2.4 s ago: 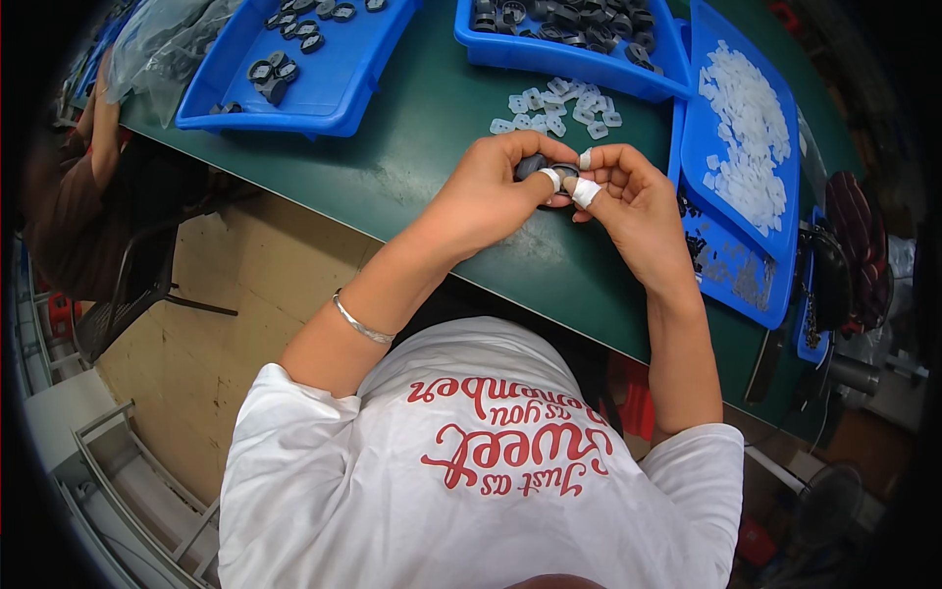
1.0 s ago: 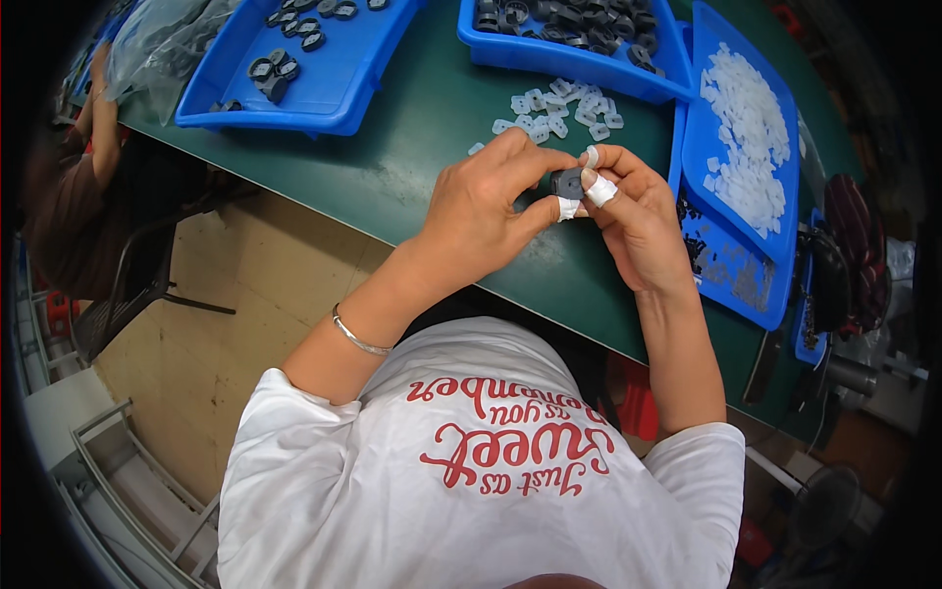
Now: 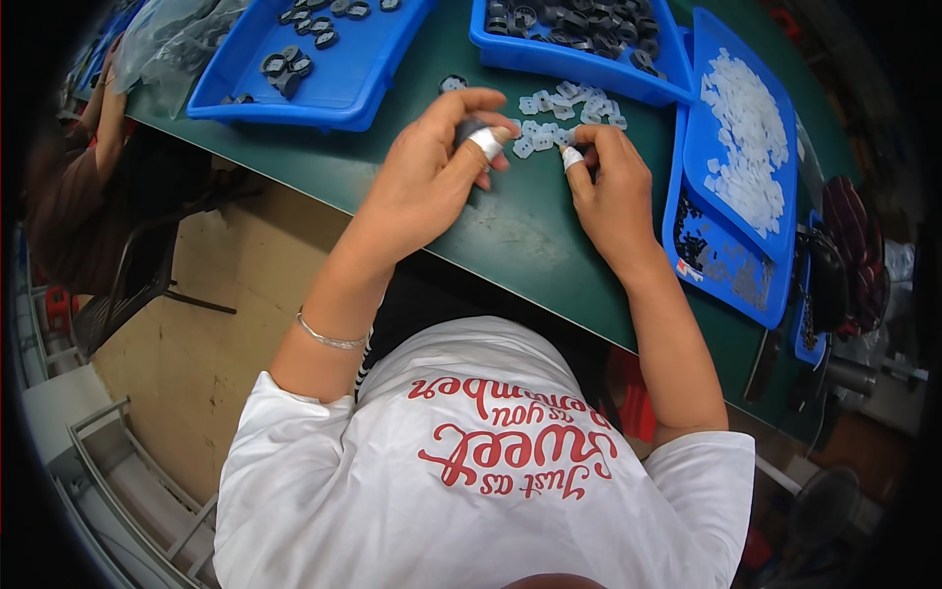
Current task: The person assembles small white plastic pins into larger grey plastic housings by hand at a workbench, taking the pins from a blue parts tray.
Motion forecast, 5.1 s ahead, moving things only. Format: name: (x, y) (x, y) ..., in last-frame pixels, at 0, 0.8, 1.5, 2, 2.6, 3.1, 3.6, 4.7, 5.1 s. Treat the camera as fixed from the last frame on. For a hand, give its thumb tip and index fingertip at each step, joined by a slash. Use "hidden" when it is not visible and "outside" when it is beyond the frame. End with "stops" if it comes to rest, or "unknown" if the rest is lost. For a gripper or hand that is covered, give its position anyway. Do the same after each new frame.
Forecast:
grey round plastic housing: (473, 135) (552, 164) (556, 169) (567, 167) (567, 174) (570, 167) (560, 172) stops
small white plastic insert: (564, 140) (599, 151) (576, 167) (569, 168) (567, 175) (564, 175) (561, 175) hidden hidden
left hand: (488, 127)/(498, 96) (566, 168)/(574, 159) (541, 138)/(566, 146) (557, 146)/(580, 133) (560, 148)/(577, 139) (559, 155)/(570, 132) (554, 176)/(564, 153) stops
right hand: (578, 160)/(577, 135) (607, 162)/(608, 139) (593, 179)/(597, 165) (589, 174)/(581, 167) (579, 179)/(580, 177) (580, 169)/(586, 148) (580, 175)/(573, 155) (577, 181)/(571, 163) (574, 184)/(570, 168)

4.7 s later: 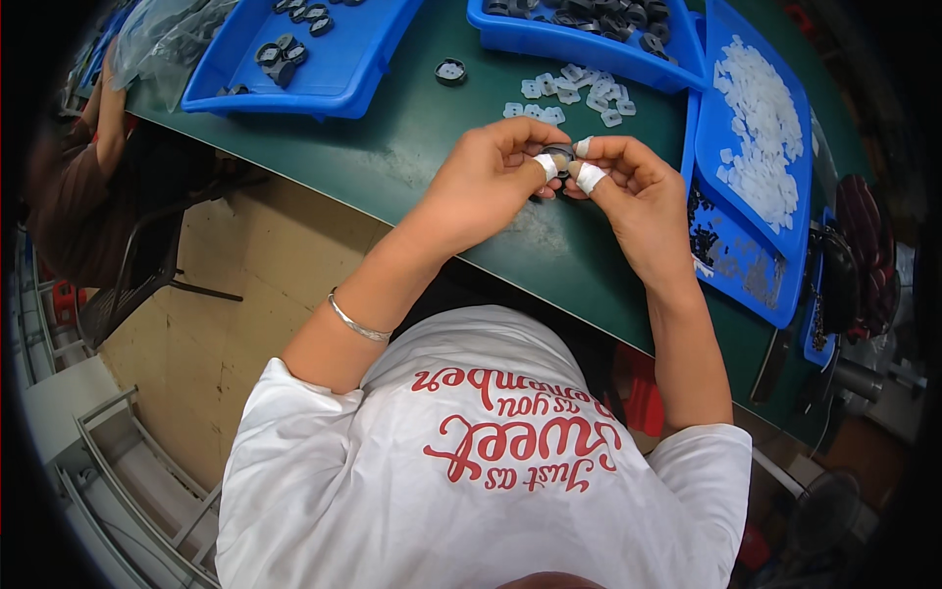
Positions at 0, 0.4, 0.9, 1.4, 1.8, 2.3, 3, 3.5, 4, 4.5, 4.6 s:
left hand: (557, 168)/(563, 147) (558, 164)/(566, 145) (553, 169)/(559, 149) (545, 158)/(566, 142) (546, 171)/(563, 155) (564, 169)/(574, 160) (559, 187)/(582, 144) (556, 182)/(574, 134) (552, 182)/(562, 128) (542, 171)/(556, 125) (543, 174)/(556, 125)
right hand: (584, 169)/(578, 150) (580, 173)/(576, 155) (580, 175)/(576, 157) (579, 170)/(573, 151) (571, 188)/(571, 169) (578, 179)/(576, 168) (591, 163)/(585, 144) (582, 165)/(583, 137) (578, 164)/(587, 139) stops

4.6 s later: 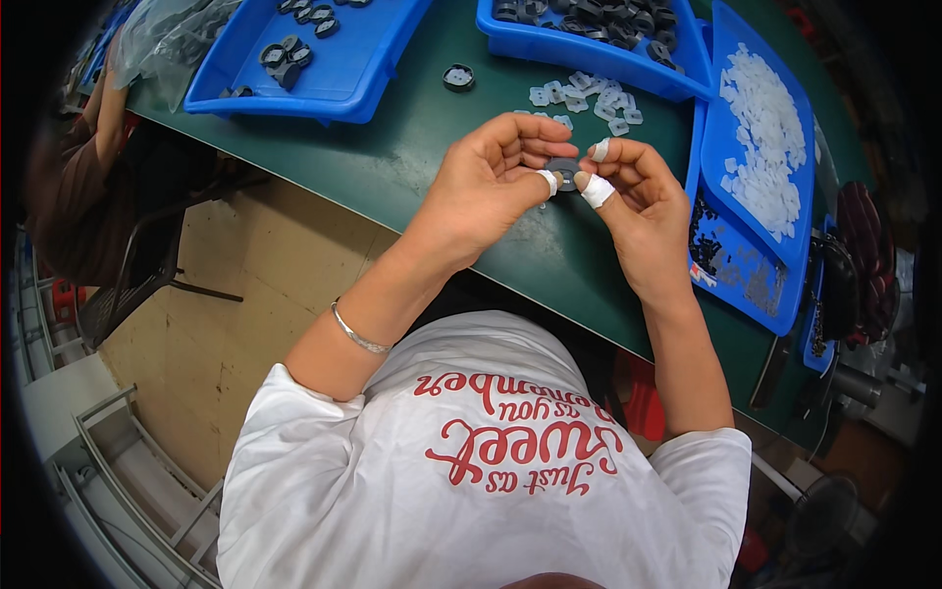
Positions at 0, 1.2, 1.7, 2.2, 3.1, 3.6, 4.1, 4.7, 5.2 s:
grey round plastic housing: (562, 172) (560, 191) hidden hidden (437, 123) stops
grey round plastic housing: hidden hidden hidden hidden (605, 103) (564, 164) (556, 155) (557, 144) (568, 148)
small white plastic insert: hidden hidden hidden hidden hidden (622, 103) (597, 154) (585, 152) (574, 152)
left hand: (551, 182)/(564, 133) (554, 183)/(554, 192) (446, 104)/(449, 78) (599, 42)/(605, 31) (616, 112)/(605, 98) (581, 182)/(570, 146) (574, 176)/(575, 127) (566, 173)/(569, 123) (567, 174)/(565, 129)
right hand: (584, 180)/(593, 152) (565, 203)/(568, 183) (641, 144)/(631, 130) (632, 132)/(619, 100) (637, 110)/(631, 101) (627, 111)/(615, 82) (607, 159)/(605, 136) (599, 163)/(598, 142) (600, 168)/(599, 151)

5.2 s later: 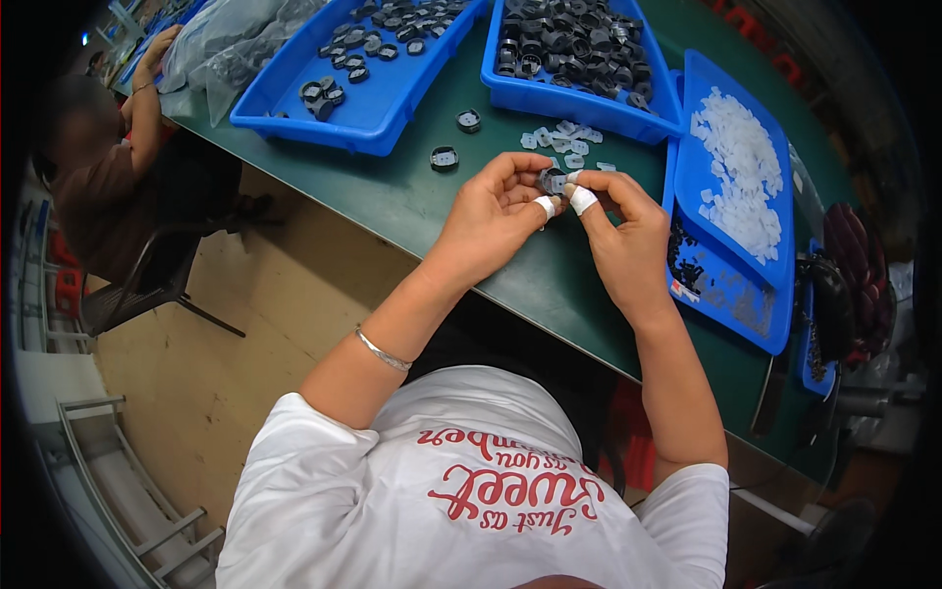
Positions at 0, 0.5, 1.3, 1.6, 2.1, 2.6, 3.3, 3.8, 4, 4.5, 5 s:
grey round plastic housing: (552, 181) (553, 191) (549, 189) (542, 190) (539, 196) (544, 202) (549, 199) (556, 193) (543, 192) (550, 211) (470, 130)
small white plastic insert: (556, 183) (553, 193) hidden hidden hidden (545, 204) hidden hidden hidden hidden hidden
left hand: (551, 204)/(550, 166) (548, 209)/(548, 174) (546, 189)/(546, 170) (545, 191)/(550, 172) (542, 197)/(547, 180) (540, 200)/(550, 184) (539, 189)/(555, 180) (556, 190)/(564, 192) (552, 213)/(555, 186) (542, 228)/(554, 194) (468, 152)/(477, 117)
right hand: (579, 196)/(578, 181) (565, 200)/(569, 191) (569, 197)/(564, 185) (566, 197)/(557, 187) (561, 199)/(551, 190) (567, 206)/(555, 195) (560, 203)/(553, 192) (569, 203)/(563, 184) (576, 189)/(572, 162) (566, 197)/(561, 183) (563, 193)/(567, 173)

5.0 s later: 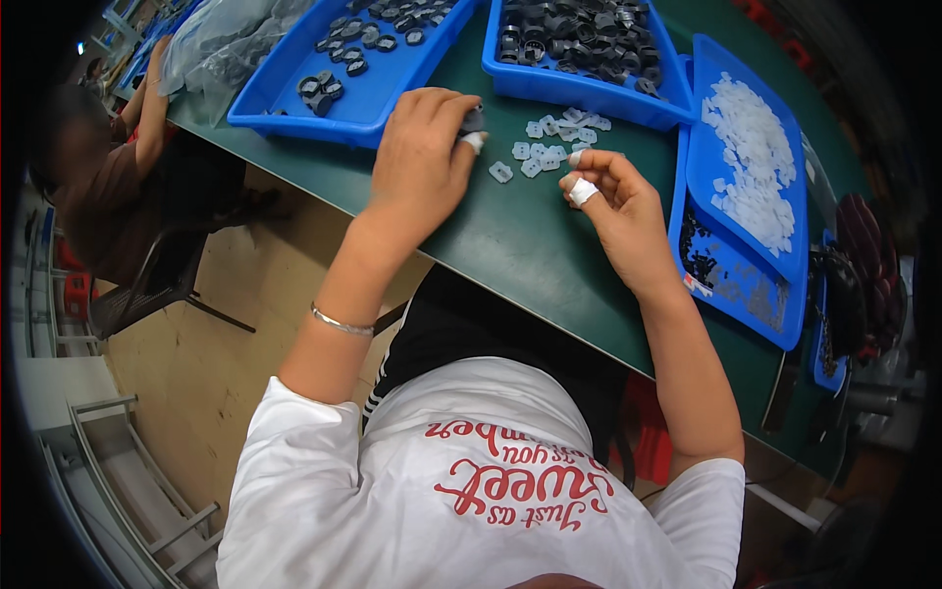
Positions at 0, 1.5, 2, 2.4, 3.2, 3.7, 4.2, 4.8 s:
grey round plastic housing: (473, 121) (435, 121) stops
grey round plastic housing: hidden (559, 137) (556, 178) (561, 179) (561, 176) (559, 178) (554, 182) (560, 187)
small white plastic insert: hidden (601, 155) (581, 157) (587, 162) (564, 175) hidden hidden hidden
left hand: (472, 143)/(480, 107) (570, 152)/(569, 115) (560, 200)/(562, 163) (551, 195)/(564, 155) (556, 194)/(568, 157) (557, 179)/(566, 161) (555, 182)/(562, 165) (556, 171)/(564, 165)
right hand: (572, 185)/(575, 163) (608, 171)/(608, 148) (595, 168)/(590, 152) (597, 167)/(596, 148) (576, 183)/(578, 172) (573, 185)/(575, 168) (572, 187)/(565, 175) (569, 187)/(566, 179)

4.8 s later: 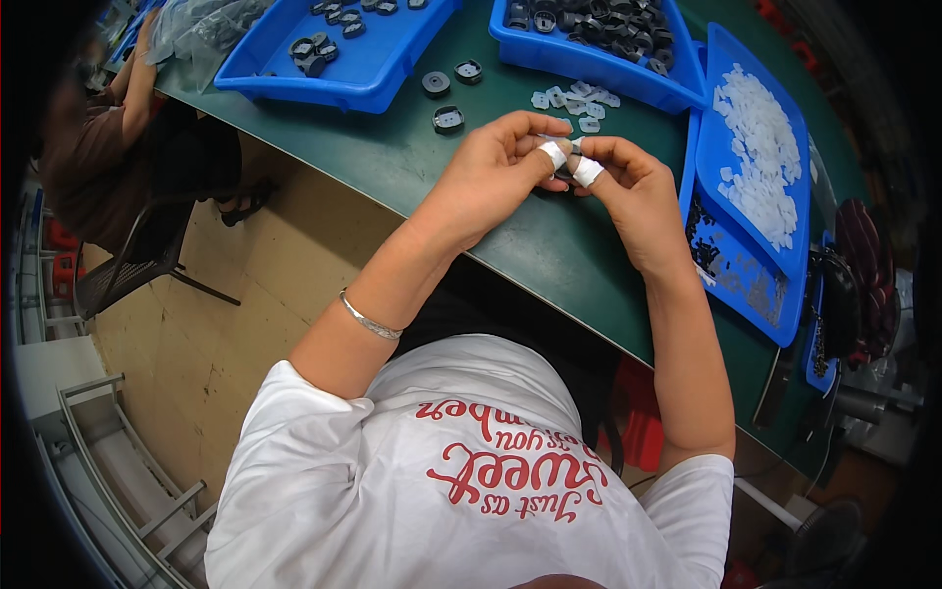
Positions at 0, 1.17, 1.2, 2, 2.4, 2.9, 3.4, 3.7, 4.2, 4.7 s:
grey round plastic housing: (567, 159) (523, 110) (508, 94) (477, 94) (464, 94) stops
grey round plastic housing: hidden hidden hidden hidden hidden (579, 136) (567, 157) (571, 155) (571, 163) (565, 161)
small white plastic insert: hidden hidden hidden hidden hidden (614, 127) (587, 147) (581, 151) (574, 163) hidden
left hand: (564, 142)/(571, 137) (519, 127)/(521, 98) (503, 116)/(505, 86) (572, 38)/(570, 30) (581, 37)/(577, 34) (581, 156)/(589, 121) (566, 178)/(571, 136) (562, 173)/(575, 139) (563, 178)/(578, 145) (562, 155)/(572, 142)
right hand: (576, 160)/(572, 152) (615, 136)/(622, 110) (626, 133)/(632, 109) (636, 178)/(632, 157) (638, 172)/(637, 149) (623, 135)/(623, 114) (602, 155)/(595, 133) (599, 161)/(602, 142) (595, 170)/(605, 143) (584, 169)/(576, 154)

